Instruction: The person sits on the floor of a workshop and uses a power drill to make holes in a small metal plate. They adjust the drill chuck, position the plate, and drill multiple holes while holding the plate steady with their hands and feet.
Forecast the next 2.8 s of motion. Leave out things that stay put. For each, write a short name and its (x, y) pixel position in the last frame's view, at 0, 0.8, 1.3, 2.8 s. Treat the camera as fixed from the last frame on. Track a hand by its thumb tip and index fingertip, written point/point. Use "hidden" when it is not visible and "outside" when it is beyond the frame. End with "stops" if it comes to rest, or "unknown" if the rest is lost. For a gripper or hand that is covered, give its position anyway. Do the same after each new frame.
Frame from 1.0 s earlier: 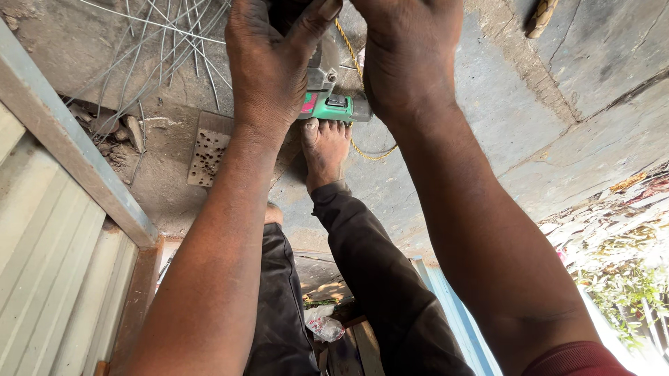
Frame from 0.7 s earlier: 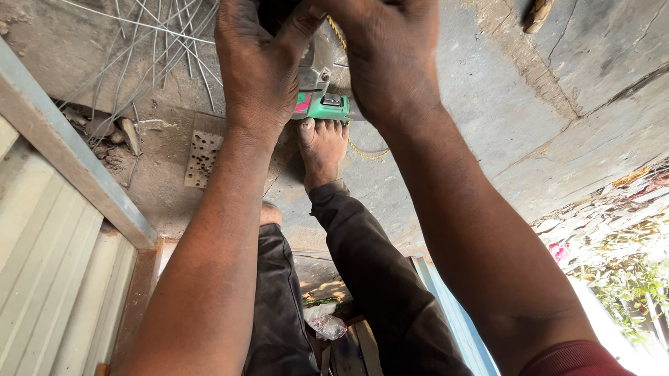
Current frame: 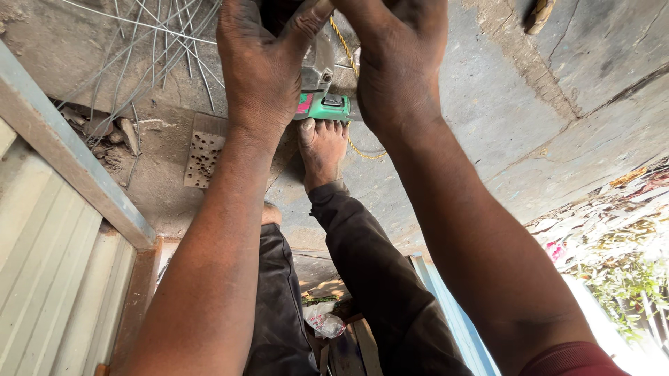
black power drill with metal chuck: (280, 13) outside outside (271, 23)
left hand: (329, 13)/outside (351, 12)/outside (335, 14)/outside (317, 20)/(304, 20)

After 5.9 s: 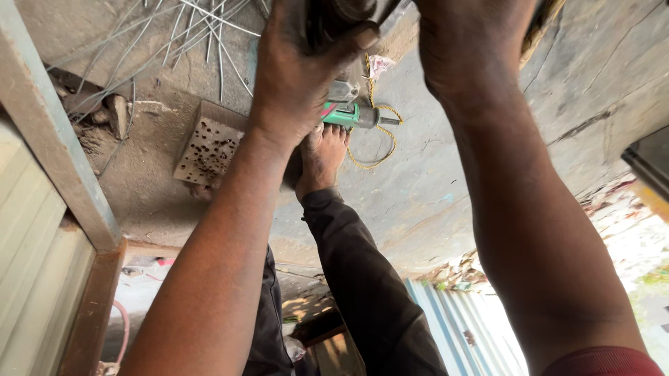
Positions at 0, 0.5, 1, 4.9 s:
black power drill with metal chuck: (340, 16) (355, 8) (344, 19) hidden
left hand: (366, 43)/outside (397, 41)/outside (393, 47)/outside (333, 10)/(330, 16)

